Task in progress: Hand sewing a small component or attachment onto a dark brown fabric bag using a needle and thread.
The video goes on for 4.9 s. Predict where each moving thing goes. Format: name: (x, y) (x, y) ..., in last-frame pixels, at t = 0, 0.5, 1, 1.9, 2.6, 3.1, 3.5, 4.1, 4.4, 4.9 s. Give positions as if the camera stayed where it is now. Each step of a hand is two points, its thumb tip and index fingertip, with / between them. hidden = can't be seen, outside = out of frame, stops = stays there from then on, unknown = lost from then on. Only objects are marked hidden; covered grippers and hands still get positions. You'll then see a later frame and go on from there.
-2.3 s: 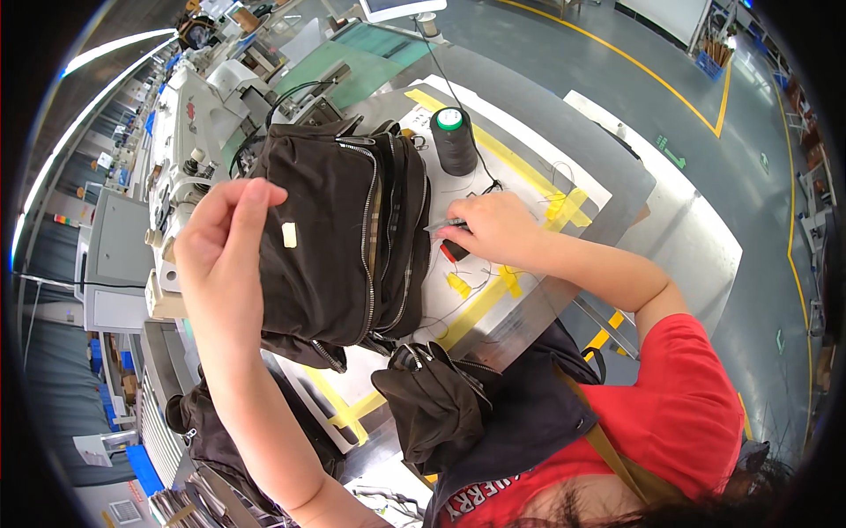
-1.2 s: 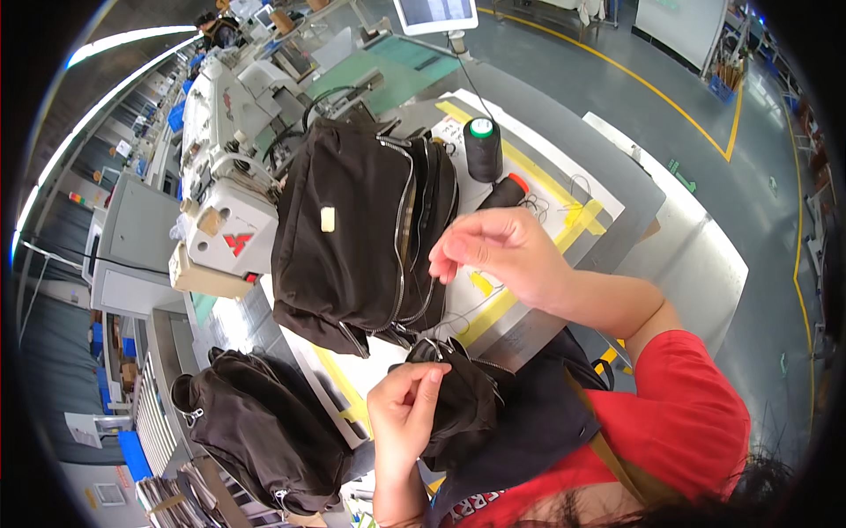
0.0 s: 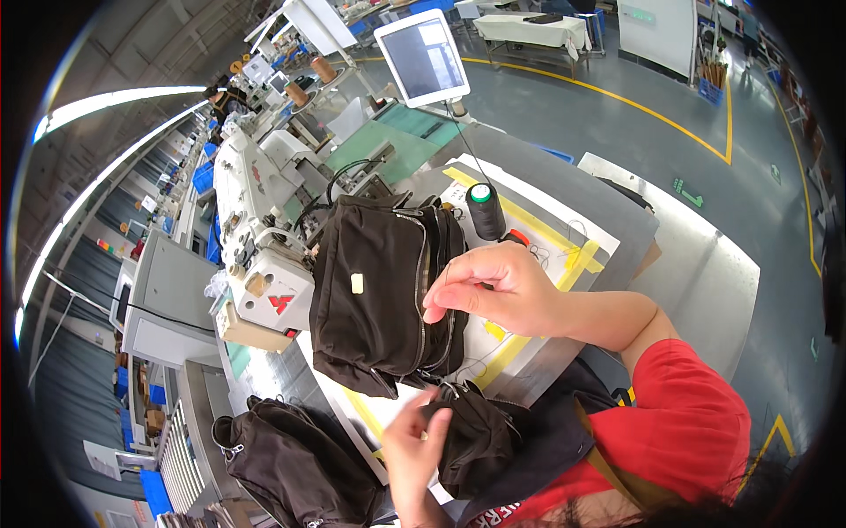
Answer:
black thread snips: (506, 274) (506, 274) (506, 274) (504, 325) (506, 319) (511, 306) stops
length of dark thread: (430, 346) (460, 380) (469, 369) (483, 343) (474, 345) (460, 379) hidden hidden hidden hidden
left hand: (439, 410)/(430, 399) (465, 386)/(464, 377) (481, 373)/(476, 364) (468, 347)/(465, 344) (459, 357)/(457, 356) (455, 384)/(449, 374) outside outside (392, 460)/(418, 464) (410, 413)/(418, 404)
right hand: (441, 301)/(432, 307) (466, 376)/(458, 378) (478, 362)/(468, 362) (504, 319)/(500, 318) (497, 336)/(508, 336) (466, 395)/(454, 391) (497, 379)/(485, 389) (525, 364)/(510, 365) (630, 315)/(634, 324) (512, 510)/(489, 518)

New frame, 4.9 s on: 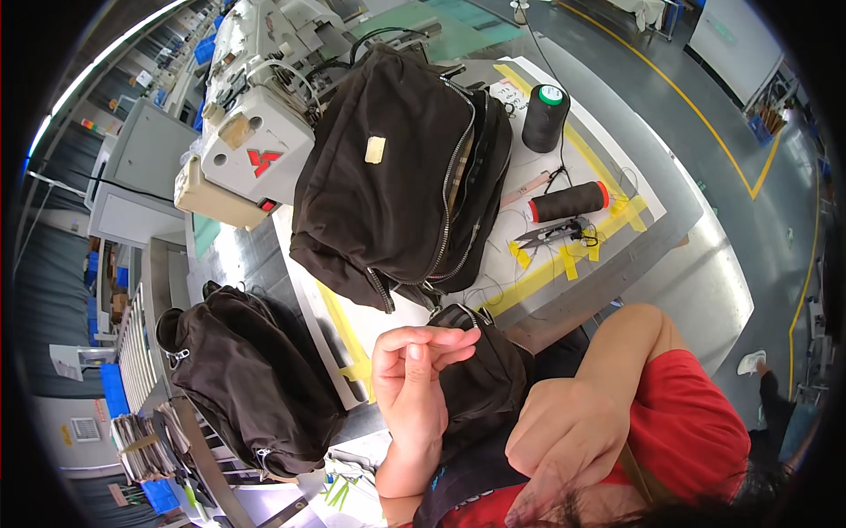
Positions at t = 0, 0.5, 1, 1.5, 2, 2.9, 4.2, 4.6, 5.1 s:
left hand: (411, 342)/(423, 331) (428, 347)/(435, 328) (460, 362)/(449, 354) (448, 352)/(444, 340) (451, 353)/(445, 337) (451, 356)/(448, 342) (457, 357)/(458, 346) (458, 357)/(457, 346) (460, 356)/(463, 350)
right hand: (538, 504)/(518, 518) (516, 463)/(503, 464) (473, 359)/(471, 349) (477, 339)/(477, 328) (470, 345)/(467, 332) (469, 348)/(471, 337) stops

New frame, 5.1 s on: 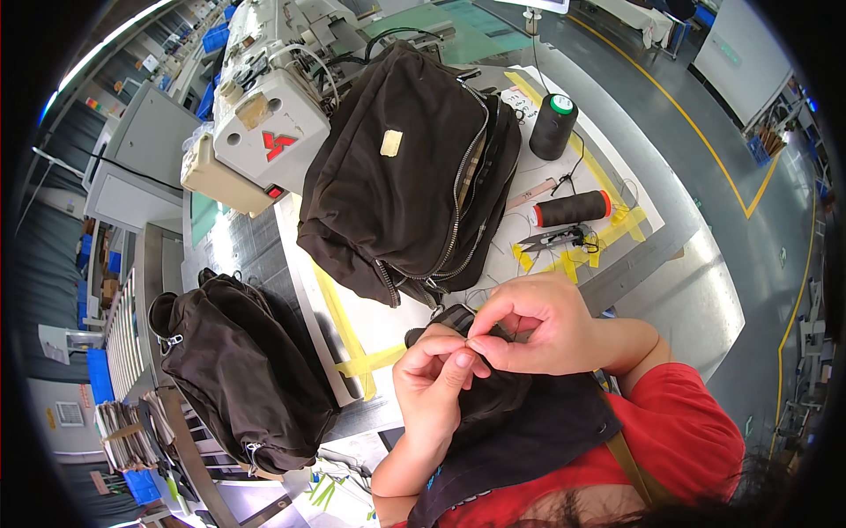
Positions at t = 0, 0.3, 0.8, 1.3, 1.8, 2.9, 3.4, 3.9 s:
left hand: (466, 351)/(469, 346) (464, 353)/(468, 344) (463, 353)/(467, 344) (459, 354)/(455, 343) (455, 351)/(451, 342) (459, 347)/(460, 330) (463, 346)/(464, 334) unknown

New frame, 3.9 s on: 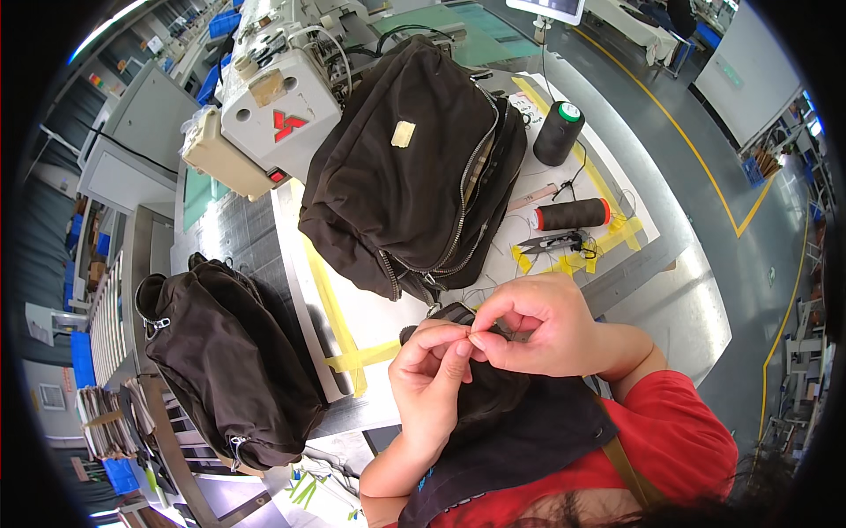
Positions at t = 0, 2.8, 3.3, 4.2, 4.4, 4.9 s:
hand sewing needle: hidden (477, 340) (473, 342) (487, 358) (481, 360) (493, 352)
length of dark thread: (471, 335) (479, 337) (475, 342) (487, 352) (479, 351) (453, 337)
right hand: (478, 343)/(486, 327) (485, 340)/(487, 328) (483, 347)/(482, 333) (493, 357)/(492, 343) (489, 357)/(488, 342) (494, 341)/(494, 330)

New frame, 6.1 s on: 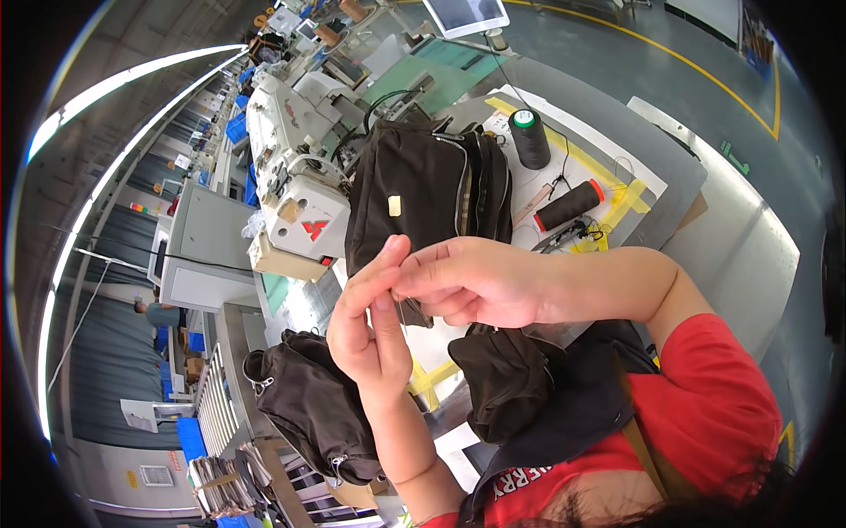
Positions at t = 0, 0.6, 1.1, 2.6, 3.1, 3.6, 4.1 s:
length of dark thread: (395, 289) (359, 244) (377, 258) (373, 278) (445, 330) (477, 331) (488, 339)
left hand: (383, 282)/(391, 265) (295, 241)/(310, 218) (280, 227)/(297, 200) (284, 244)/(303, 209) (367, 363)/(365, 344) (480, 347)/(472, 314) (480, 342)/(474, 337)
right hand: (400, 279)/(406, 292) (385, 261)/(371, 248) (410, 273)/(406, 275) (457, 291)/(418, 255) (496, 286)/(496, 289) (490, 342)/(489, 333) (505, 337)/(501, 330)

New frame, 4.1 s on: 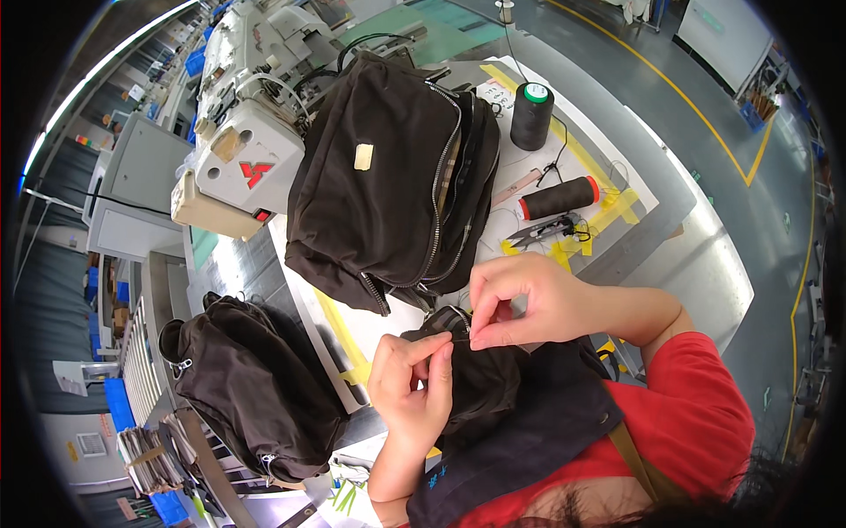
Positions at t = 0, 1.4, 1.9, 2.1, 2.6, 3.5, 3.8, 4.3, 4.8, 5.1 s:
length of dark thread: (460, 339) (453, 351) (443, 349) (444, 345) (447, 348) (446, 352) (450, 352) (460, 363) (442, 352) (443, 347)
left hand: (448, 340)/(444, 335) (452, 352)/(447, 350) (439, 348)/(437, 347) (440, 347)/(438, 347) (436, 348)/(437, 348) (444, 351)/(442, 350) (444, 351)/(441, 349) (465, 358)/(458, 355) (447, 351)/(444, 349) (450, 351)/(445, 344)
right hand: (481, 340)/(477, 331) (458, 344)/(461, 332) (459, 352)/(458, 338) (456, 345)/(457, 337) (461, 342)/(463, 331) (457, 352)/(459, 343) (459, 348)/(459, 336) (463, 359)/(455, 348) (457, 361)/(454, 349) (457, 353)/(453, 337)

